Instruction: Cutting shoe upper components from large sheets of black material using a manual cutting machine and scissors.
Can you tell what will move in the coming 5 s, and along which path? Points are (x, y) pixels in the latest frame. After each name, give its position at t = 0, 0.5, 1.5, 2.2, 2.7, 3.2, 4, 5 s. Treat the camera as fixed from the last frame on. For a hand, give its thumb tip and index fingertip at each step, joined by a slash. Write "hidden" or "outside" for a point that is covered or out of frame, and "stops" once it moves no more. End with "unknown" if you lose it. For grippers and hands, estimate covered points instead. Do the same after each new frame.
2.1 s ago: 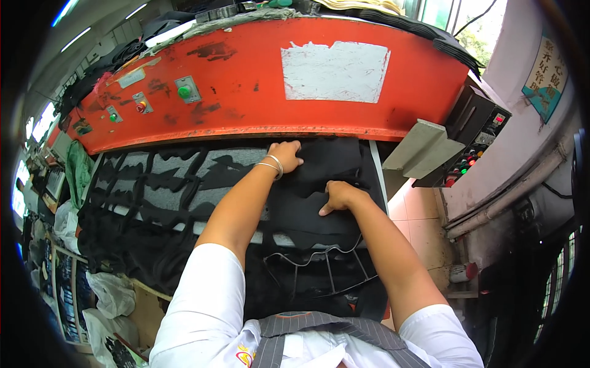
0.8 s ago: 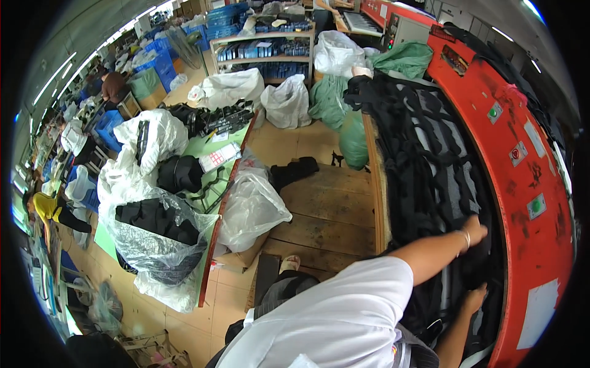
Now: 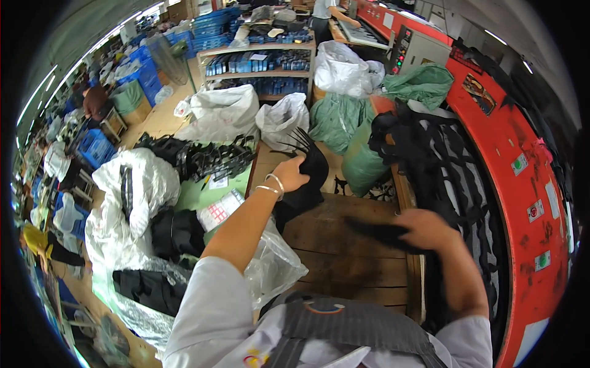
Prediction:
stack of black cut pieces: (312, 170) (309, 194) (311, 80) (310, 63) (316, 50) (336, 48) (349, 48) (335, 52)
stack of black cut pieces: (387, 236) (321, 191) hidden hidden hidden hidden hidden hidden
left hand: (308, 177)/(301, 159) (302, 187)/(311, 179) (312, 75)/(304, 72) (304, 55)/(308, 60) (316, 49)/(312, 49) (334, 49)/(336, 49) (346, 48)/(349, 47) (334, 51)/(334, 52)
right hand: (404, 238)/(396, 223) (328, 187)/(316, 174) (310, 68)/(314, 73) (307, 51)/(308, 55) (334, 53)/(337, 52) (377, 66)/(382, 68) (386, 75)/(388, 78) (351, 56)/(351, 57)

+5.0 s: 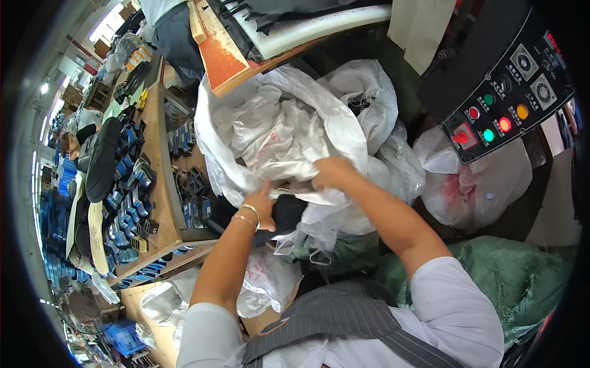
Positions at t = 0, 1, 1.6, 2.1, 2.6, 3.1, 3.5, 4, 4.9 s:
stack of black cut pieces: (272, 216) (279, 263) (290, 258) (282, 256) (282, 264) (267, 250) (336, 247) (194, 154) (334, 190)
white plastic bag with red print: hidden (284, 198) (291, 200) (371, 176) (313, 203) (387, 243) (354, 274) (376, 239) outside
large white woven sack: (281, 138) (295, 154) (299, 150) (300, 140) (286, 145) (315, 102) stops
left hand: (271, 228)/(269, 211) (286, 276)/(288, 270) (288, 270)/(290, 258) (277, 261)/(285, 251) (274, 280)/(280, 263) (259, 267)/(285, 231) (344, 245)/(353, 219) (202, 142)/(201, 115) (317, 206)/(345, 183)
right hand: (322, 185)/(320, 172) (298, 196)/(293, 190) (314, 190)/(314, 188) (460, 149)/(463, 146) (333, 209)/(332, 201) (396, 313)/(398, 310) (365, 339)/(359, 333) (432, 330)/(431, 326) unknown

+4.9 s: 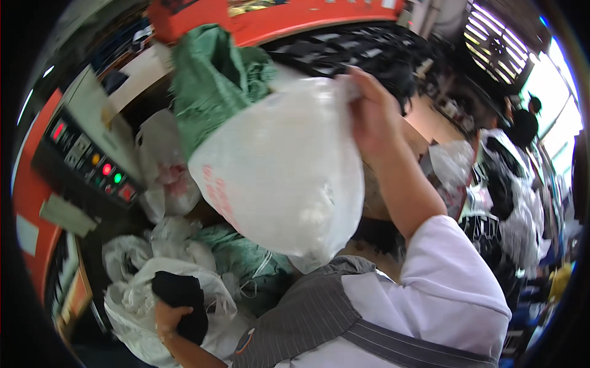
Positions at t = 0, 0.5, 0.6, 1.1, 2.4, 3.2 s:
stack of black cut pieces: (183, 302) (293, 207) (293, 185) (302, 193) (345, 178) (401, 167)
white plastic bag with red print: (281, 170) (337, 136) (369, 127) (371, 154) (366, 142) (424, 175)
clear plastic bag: hidden hidden hidden hidden (435, 195) (535, 198)
left hand: (194, 313)/(180, 294) (303, 212)/(291, 195) (292, 188)/(285, 174) (312, 145)/(303, 122) (349, 189)/(350, 175) (401, 174)/(400, 159)
right hand: (355, 72)/(350, 76) (393, 66)/(386, 73) (423, 66)/(417, 72) (374, 197)/(376, 170) (492, 191)/(494, 193) (558, 180)/(570, 182)

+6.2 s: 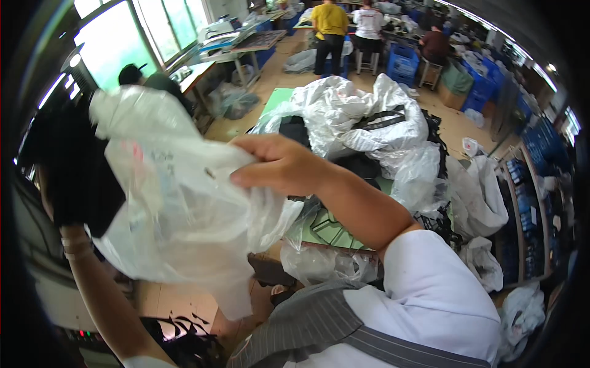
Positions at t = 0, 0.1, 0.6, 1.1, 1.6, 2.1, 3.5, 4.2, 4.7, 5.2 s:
stack of black cut pieces: (74, 166) (133, 58) (280, 79) (287, 90) (292, 100) (316, 112) hidden hidden hidden hidden
white plastic bag with red print: (184, 198) (220, 123) (324, 120) (352, 138) (341, 125) (317, 94) (378, 123) hidden hidden hidden
left hand: (87, 152)/(70, 132) (129, 58)/(119, 35) (288, 84)/(291, 76) (302, 133)/(305, 119) (298, 89)/(301, 83) (322, 112)/(330, 108) (400, 187)/(398, 189) (498, 242)/(506, 230) unknown
right hand: (231, 183)/(219, 169) (290, 123)/(278, 109) (355, 152)/(354, 146) (501, 180)/(499, 164) (434, 104)/(447, 91) (332, 125)/(390, 124) (381, 165)/(409, 166) outside unknown

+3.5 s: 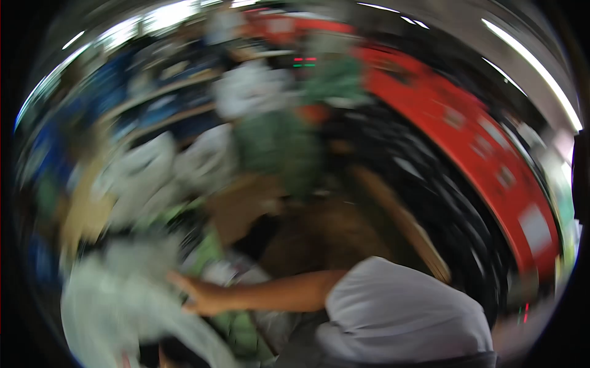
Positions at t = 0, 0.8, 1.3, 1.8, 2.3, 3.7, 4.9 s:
orange-handled scissors: hidden hidden hidden hidden (508, 135) (470, 203) (484, 214)
black sheet with cut-out holes: (424, 189) (424, 189) (424, 189) (424, 189) (404, 185) (424, 191) (427, 204)
left hand: (190, 265)/(191, 264) (241, 132)/(225, 121) unknown
right hand: (187, 306)/(171, 270) (476, 219)/(478, 218) (514, 168)/(513, 168) (496, 112)/(499, 117) (512, 141)/(513, 134) (470, 203)/(473, 213) (482, 206)/(482, 224)

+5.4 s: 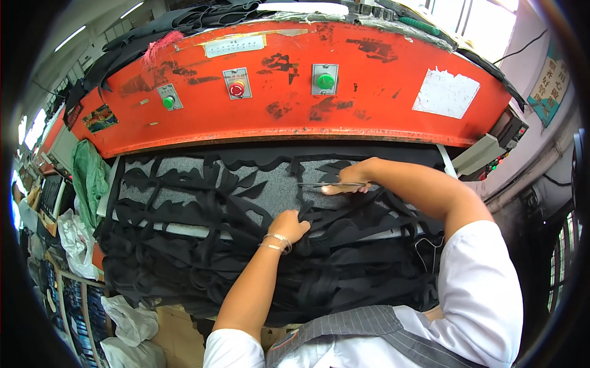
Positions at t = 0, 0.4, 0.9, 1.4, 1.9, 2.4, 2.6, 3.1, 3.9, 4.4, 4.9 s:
orange-handled scissors: (334, 185) (309, 209) (433, 220) (460, 177) (410, 161) (450, 220) (473, 221) (459, 170) (466, 178) (469, 269) (477, 269)
black sheet with cut-out holes: (263, 235) (280, 238) (320, 227) (371, 222) (366, 230) (372, 222) (366, 221) (375, 220) (357, 240) (292, 255) (249, 283)
left hand: (306, 223)/(298, 220) (296, 226)/(289, 218) (376, 148)/(373, 153) (390, 155)/(391, 157) (389, 172)/(384, 173) (442, 162)/(424, 164) (455, 174)/(443, 175) (447, 165)/(448, 172) (446, 170)/(442, 177) (448, 171)/(435, 171) (228, 222)/(229, 222)
right hand: (320, 190)/(351, 193) (311, 222)/(325, 209) (447, 246)/(453, 216) (468, 186)/(461, 189) (409, 165)/(420, 174) (455, 236)/(456, 221) (480, 235)/(480, 220) (462, 169)/(461, 186) (467, 191)/(472, 189) (475, 262)/(475, 259) (470, 254)/(468, 243)

